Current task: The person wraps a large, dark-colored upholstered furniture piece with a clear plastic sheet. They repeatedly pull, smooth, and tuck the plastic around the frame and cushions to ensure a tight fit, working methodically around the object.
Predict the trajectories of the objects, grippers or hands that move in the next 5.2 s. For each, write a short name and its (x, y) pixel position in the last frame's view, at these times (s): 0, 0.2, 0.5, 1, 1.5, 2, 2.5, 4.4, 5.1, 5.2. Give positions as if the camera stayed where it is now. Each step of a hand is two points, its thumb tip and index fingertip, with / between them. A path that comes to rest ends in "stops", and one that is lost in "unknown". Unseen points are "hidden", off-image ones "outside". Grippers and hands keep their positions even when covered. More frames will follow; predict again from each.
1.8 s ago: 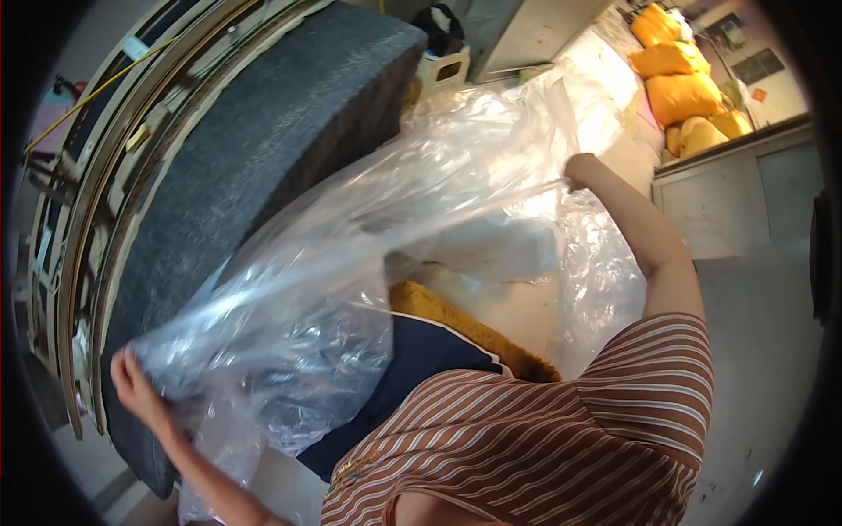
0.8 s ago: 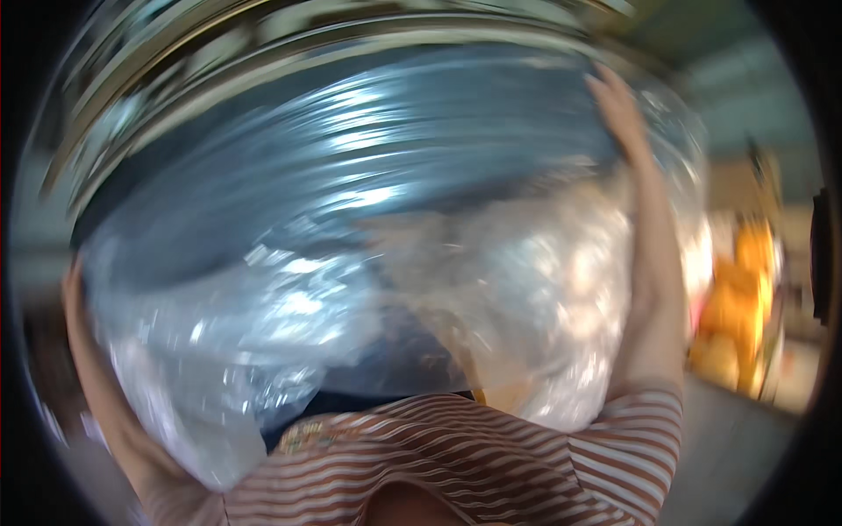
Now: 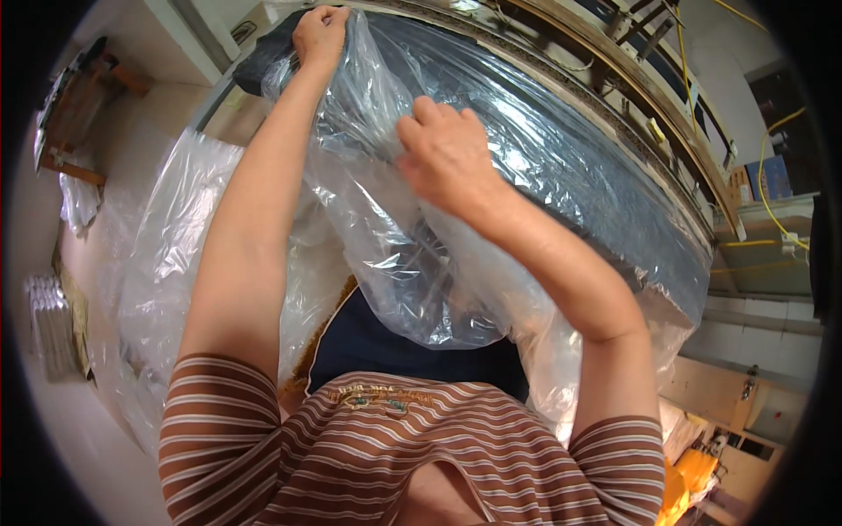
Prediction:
clear plastic sheet: (441, 224) (436, 198) (476, 222) (613, 301) (634, 314) (564, 251) (555, 251) (544, 216) (564, 240) (599, 262)
left hand: (347, 10)/(336, 13) (349, 8)/(339, 11) (341, 7)/(334, 8) (332, 6)/(329, 9) (344, 16)/(338, 15) (251, 39)/(242, 38) (197, 42)/(195, 39) outside outside outside
right hand: (405, 144)/(419, 121) (520, 84)/(503, 86) (638, 267)/(630, 245) (739, 439)/(745, 431) (768, 393)/(775, 393) (693, 274)/(702, 275) (691, 243)/(692, 245) (712, 234)/(713, 243) (698, 260)/(692, 268) (703, 283)/(698, 290)

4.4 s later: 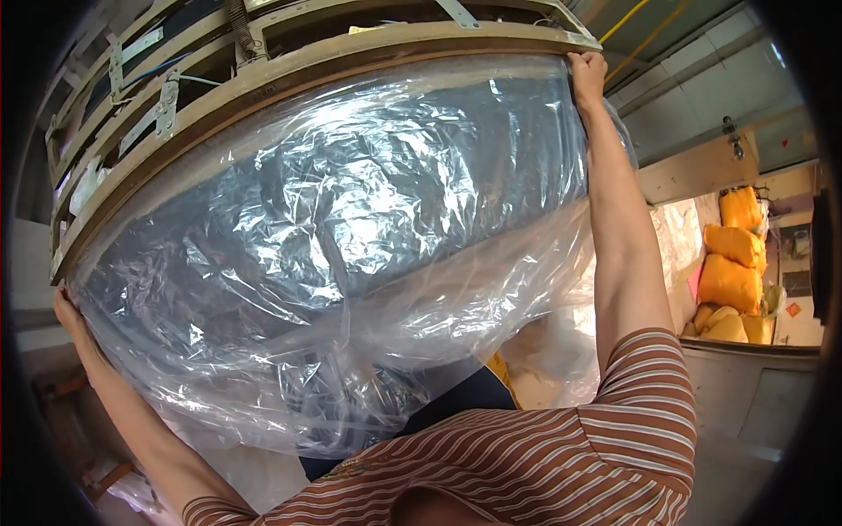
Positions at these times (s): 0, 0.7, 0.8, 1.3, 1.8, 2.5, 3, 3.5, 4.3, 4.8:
clear plastic sheet: (355, 250) (379, 277) (415, 296) (477, 304) (520, 301) (347, 308) (280, 328) (237, 381) (397, 295) (387, 280)
right hand: (571, 51)/(581, 58) (571, 120)/(572, 133) (601, 156)/(601, 167) (616, 263)/(621, 259) (721, 131)/(717, 123) (622, 104)/(618, 103) (208, 311)/(206, 243) (341, 413)/(316, 380) (592, 239)/(587, 241) (536, 129)/(540, 103)

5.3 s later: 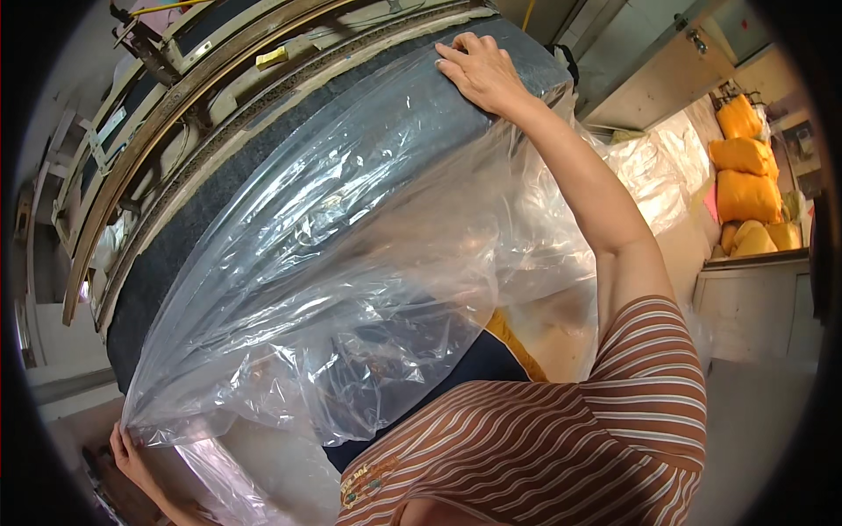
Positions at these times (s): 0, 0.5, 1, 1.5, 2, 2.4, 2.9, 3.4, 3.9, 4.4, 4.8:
clear plastic sheet: (362, 256) (383, 264) (308, 272) (277, 285) (271, 280) (259, 290) (320, 288) (346, 282) (409, 229) (420, 188) (382, 210)
left hand: (121, 429)/(118, 419) (160, 462)/(161, 458) (89, 374)/(90, 369) (100, 302)/(101, 302) (94, 321)/(98, 317) (90, 328)/(90, 327) (115, 466)/(113, 458) (123, 338)/(117, 327) (378, 109)/(382, 84) (213, 141)/(219, 132) (109, 392)/(109, 393)
right hand: (448, 65)/(444, 49) (444, 46)/(448, 32) outside (458, 4)/(463, 5) outside outside/(473, 3) (368, 103)/(375, 101) (373, 130)/(359, 108) (412, 135)/(386, 105) (474, 62)/(468, 61) (506, 58)/(509, 45)

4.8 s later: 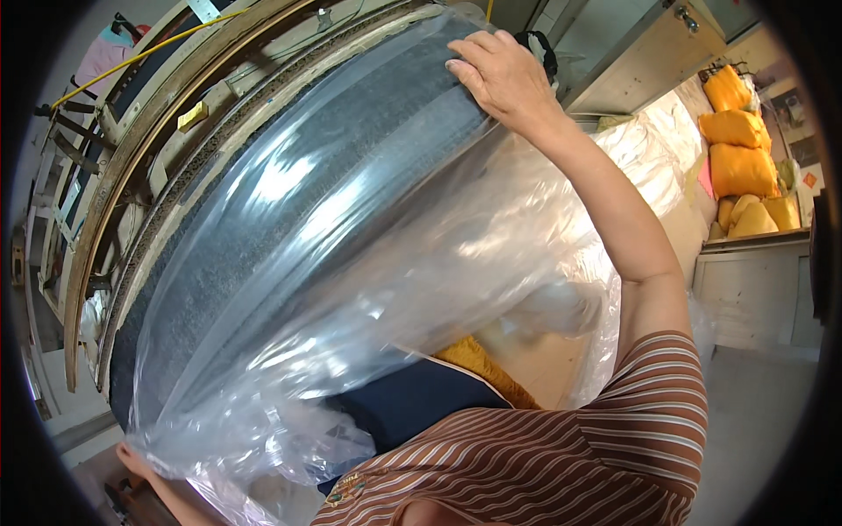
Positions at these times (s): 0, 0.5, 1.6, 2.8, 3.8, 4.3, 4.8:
clear plastic sheet: (349, 250) (346, 271) (241, 406) (329, 319) (322, 336) (317, 306) (344, 328)
left hand: (125, 422)/(125, 422) (136, 410)/(136, 412) (115, 393)/(115, 391) (130, 422)/(127, 421) (128, 423)/(128, 425) (137, 461)/(136, 458) (209, 521)/(205, 516)
right hand: (465, 67)/(469, 48) (462, 37)/(467, 16) (684, 513)/(318, 518) (489, 111)/(488, 81) (485, 163)/(477, 163) (358, 61)/(366, 52) (332, 83)/(339, 76)

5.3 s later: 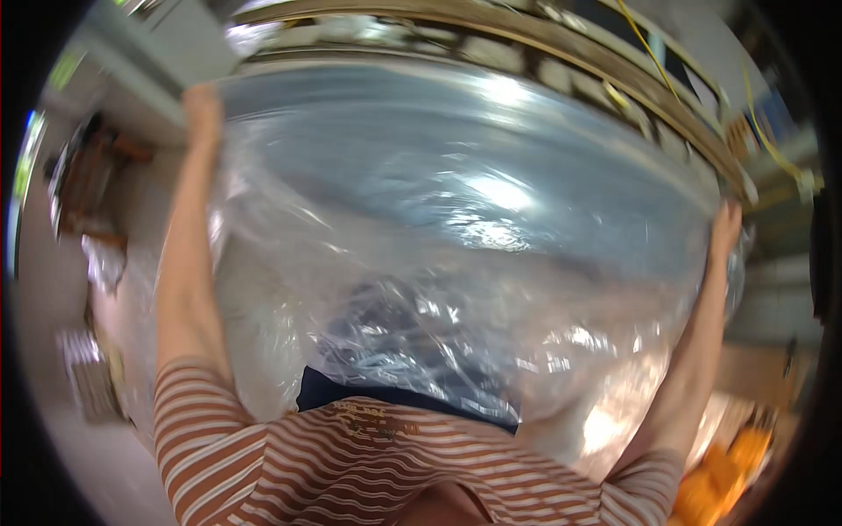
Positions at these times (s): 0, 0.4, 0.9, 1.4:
clear plastic sheet: (447, 243) (442, 208) (442, 201) (456, 242)
left hand: (191, 101)/(193, 102) (263, 60)/(264, 60) (250, 61)/(252, 69) (217, 72)/(223, 72)
right hand: (715, 193)/(719, 190) (712, 198)/(713, 200) (718, 199)/(720, 209) (750, 229)/(736, 220)

